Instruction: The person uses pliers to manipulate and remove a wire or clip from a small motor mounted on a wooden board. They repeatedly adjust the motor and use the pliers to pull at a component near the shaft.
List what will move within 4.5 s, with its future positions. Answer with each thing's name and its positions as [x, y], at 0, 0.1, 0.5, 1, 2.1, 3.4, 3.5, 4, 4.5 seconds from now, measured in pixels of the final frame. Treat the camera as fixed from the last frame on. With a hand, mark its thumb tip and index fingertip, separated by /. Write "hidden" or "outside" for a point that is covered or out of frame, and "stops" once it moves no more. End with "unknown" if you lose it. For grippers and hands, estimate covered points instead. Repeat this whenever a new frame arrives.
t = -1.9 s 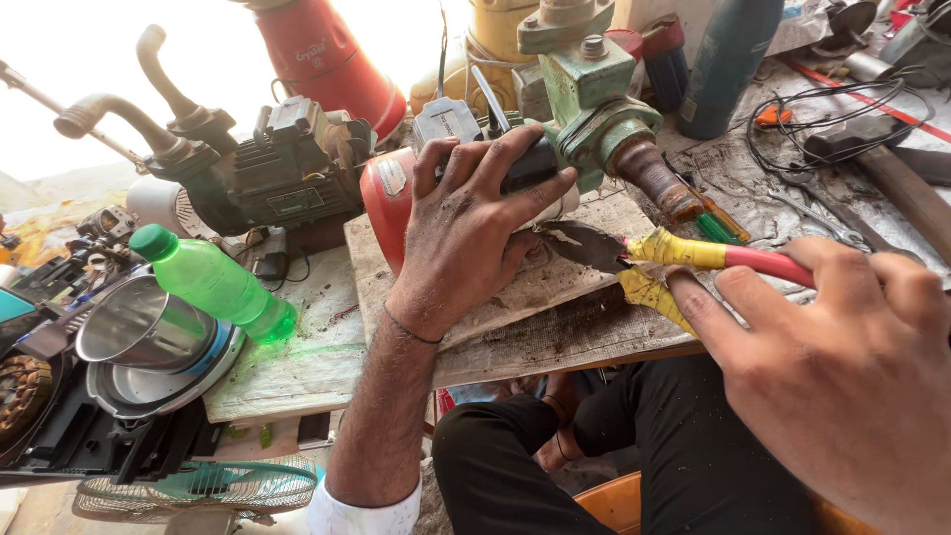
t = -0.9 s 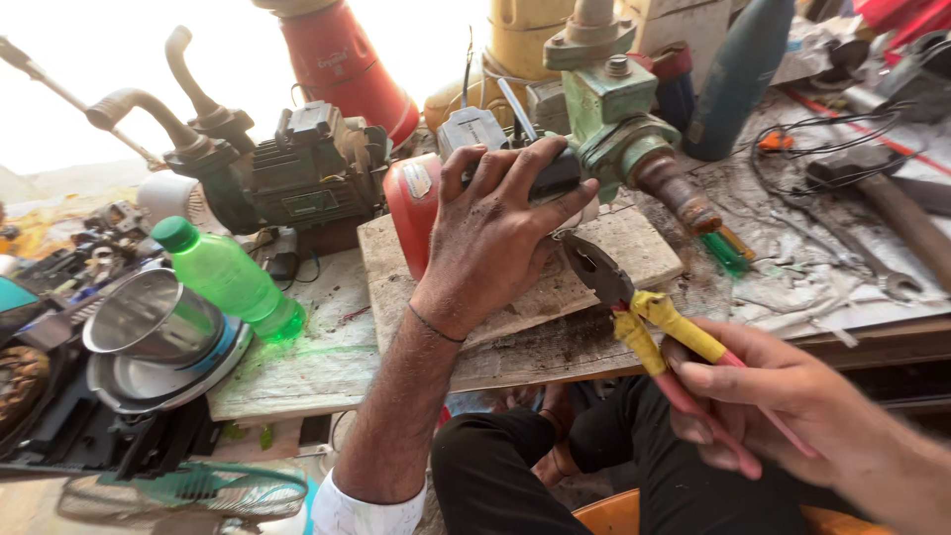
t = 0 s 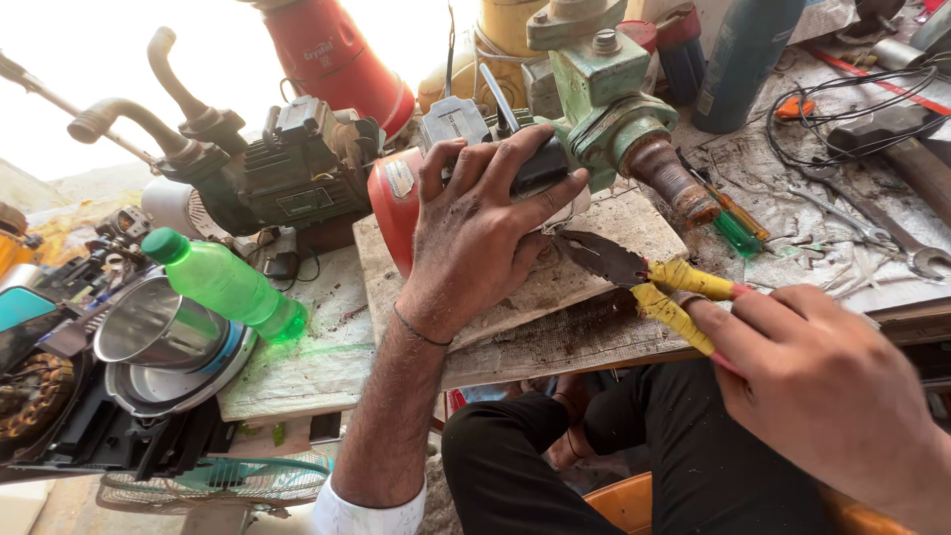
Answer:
pliers with red and yellow handles: [651, 282] [654, 279] [650, 328] [630, 307] [636, 314] [654, 272] [653, 271] [647, 266] [743, 325]
left hand: [543, 239]/[584, 183] [546, 237]/[585, 181] [547, 235]/[585, 181] [534, 232]/[585, 183] [547, 239]/[586, 181] [544, 238]/[589, 180] [542, 238]/[587, 179] [535, 256]/[576, 181] [566, 243]/[593, 161]
right hand: [710, 354]/[696, 301] [737, 352]/[708, 302] [700, 391]/[685, 365] [706, 355]/[659, 348] [705, 364]/[666, 329] [734, 350]/[710, 297] [739, 338]/[708, 293] [725, 328]/[697, 281] [739, 365]/[764, 347]

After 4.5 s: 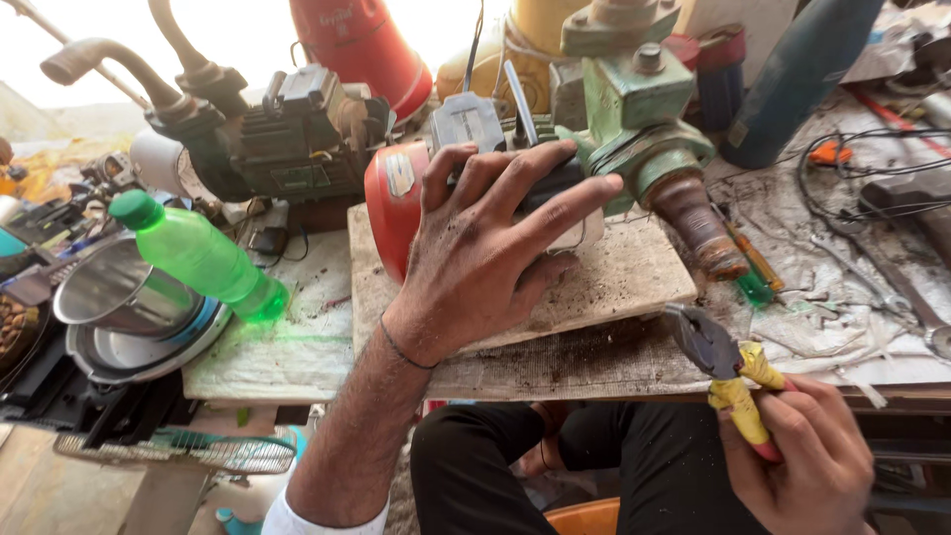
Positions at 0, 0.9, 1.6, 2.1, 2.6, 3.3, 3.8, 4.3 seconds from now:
pliers with red and yellow handles: [740, 376] [767, 382] [844, 271] [769, 257] stops
small silver wrench: [854, 272] [854, 272] [854, 272] [854, 272] [847, 255] [828, 233] [796, 240] [832, 259]
hammer with wooden handle: [929, 230] [929, 230] [929, 230] [929, 230] [929, 230] [929, 230] [929, 230] [947, 258]
left hand: [568, 262]/[610, 183] [567, 258]/[552, 146] [565, 241]/[533, 145] [549, 243]/[511, 163] [546, 234]/[506, 174] [560, 234]/[516, 173] [560, 231]/[517, 165] [548, 229]/[509, 167]
right hand: [726, 409]/[755, 396] [737, 399]/[772, 388] [819, 341]/[856, 316] [868, 266]/[874, 253] [820, 275]/[832, 252] [792, 270]/[787, 225] [768, 280]/[768, 240] [912, 300]/outside

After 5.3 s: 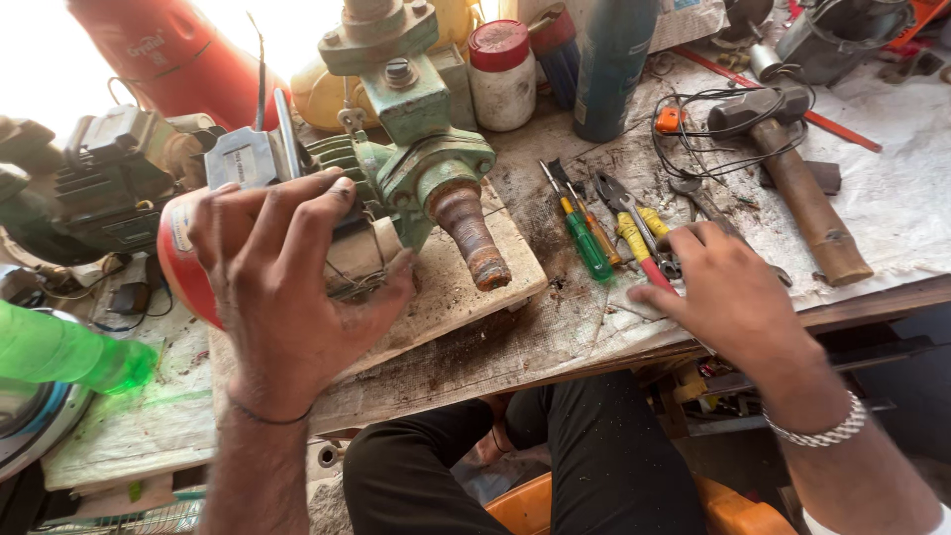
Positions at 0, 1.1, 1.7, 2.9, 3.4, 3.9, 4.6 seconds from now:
pliers with red and yellow handles: [637, 223] [668, 199] [629, 247] [570, 238] [568, 245] [527, 244] [559, 235]
left hand: [405, 253]/[349, 195] [481, 145]/[500, 146] [488, 143]/[534, 120] [496, 155]/[533, 156] [491, 155]/[521, 151] [490, 137]/[528, 129] [526, 177]/[559, 106]
right hand: [637, 297]/[678, 248] [738, 209]/[713, 197] [797, 389]/[743, 330] [720, 358]/[788, 305] [657, 364]/[750, 307] [570, 353]/[630, 369] [655, 297]/[729, 268]

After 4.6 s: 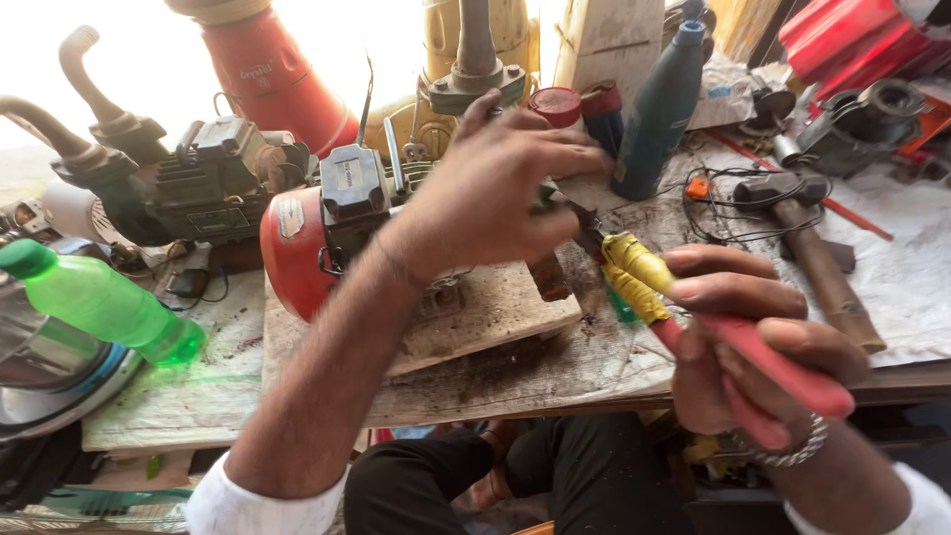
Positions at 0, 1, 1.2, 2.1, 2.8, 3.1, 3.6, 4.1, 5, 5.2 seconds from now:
pliers with red and yellow handles: [620, 259] [611, 258] [604, 271] [599, 272] [599, 275] [616, 265] [607, 265] [615, 272] [637, 269] [605, 287]
left hand: [572, 218]/[609, 162] [703, 326]/[700, 320] [698, 319]/[675, 326] [616, 301]/[513, 206] [542, 221]/[529, 162] [536, 215]/[547, 141] [543, 219]/[535, 139] [566, 251]/[551, 145] [550, 223]/[568, 140] [536, 223]/[562, 147]
right hand: [685, 336]/[756, 315] [658, 446]/[712, 478] [692, 472]/[688, 453] [669, 437]/[743, 466] [655, 417]/[723, 445] [683, 435]/[765, 431] [679, 470]/[706, 451] [691, 485]/[747, 446] [766, 342]/[715, 300] [661, 357]/[626, 335]

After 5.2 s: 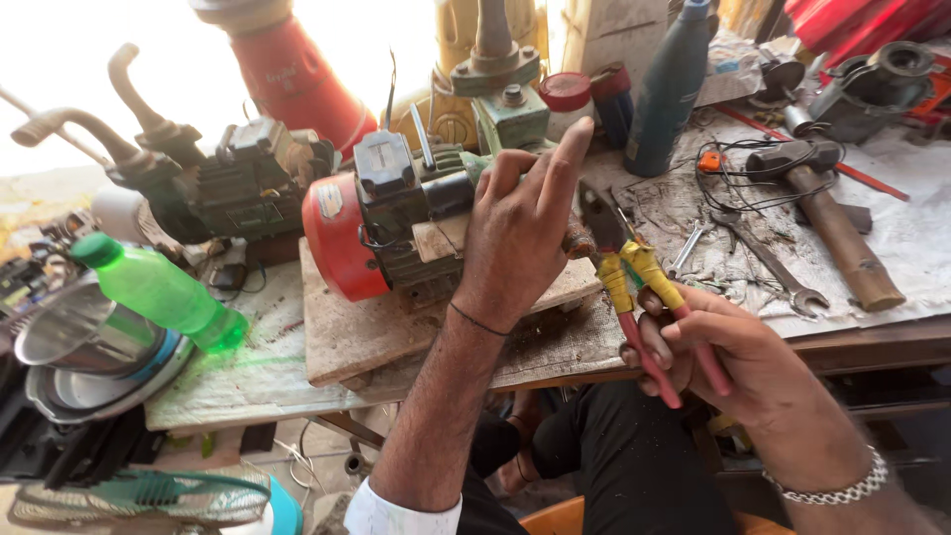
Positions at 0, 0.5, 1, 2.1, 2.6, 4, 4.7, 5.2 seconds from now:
pliers with red and yellow handles: [623, 263] [634, 221] [651, 202] [644, 231] [635, 225] [644, 222] [684, 230] [653, 242]
left hand: [553, 203]/[576, 125] [565, 183]/[573, 142] [564, 183]/[574, 142] [566, 191]/[572, 156] [566, 196]/[571, 159] [569, 195]/[572, 163] [586, 197]/[583, 175] [572, 199]/[574, 169]
right hand: [681, 326]/[645, 309] [700, 300]/[664, 236] [707, 258]/[661, 232] [747, 298]/[680, 276] [735, 288]/[675, 274] [752, 276]/[689, 264] [702, 301]/[721, 272] [670, 326]/[661, 290]

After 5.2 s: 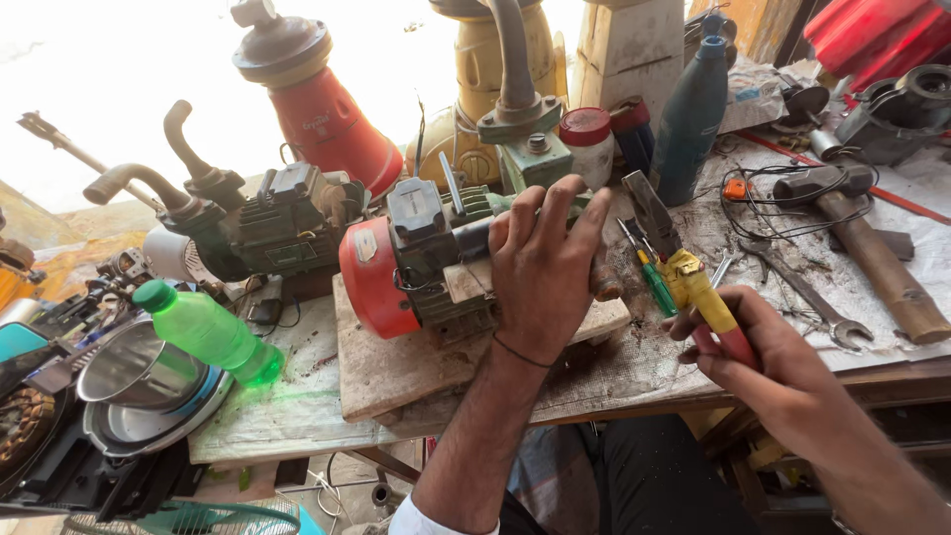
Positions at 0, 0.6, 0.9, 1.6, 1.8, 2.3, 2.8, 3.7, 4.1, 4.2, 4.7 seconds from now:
left hand: [597, 231]/[598, 203] [559, 219]/[557, 174] [543, 242]/[529, 210] [556, 220]/[552, 203] [557, 225]/[555, 208] [555, 227]/[549, 208] [560, 246]/[544, 212] [558, 247]/[537, 213] stops
right hand: [702, 357]/[691, 320] [637, 262]/[651, 237] [604, 222]/[612, 206] [632, 215]/[633, 202] [631, 219]/[639, 201] [628, 219]/[627, 204] [622, 224]/[620, 213] [612, 229]/[616, 209] [607, 228]/[616, 209] stops

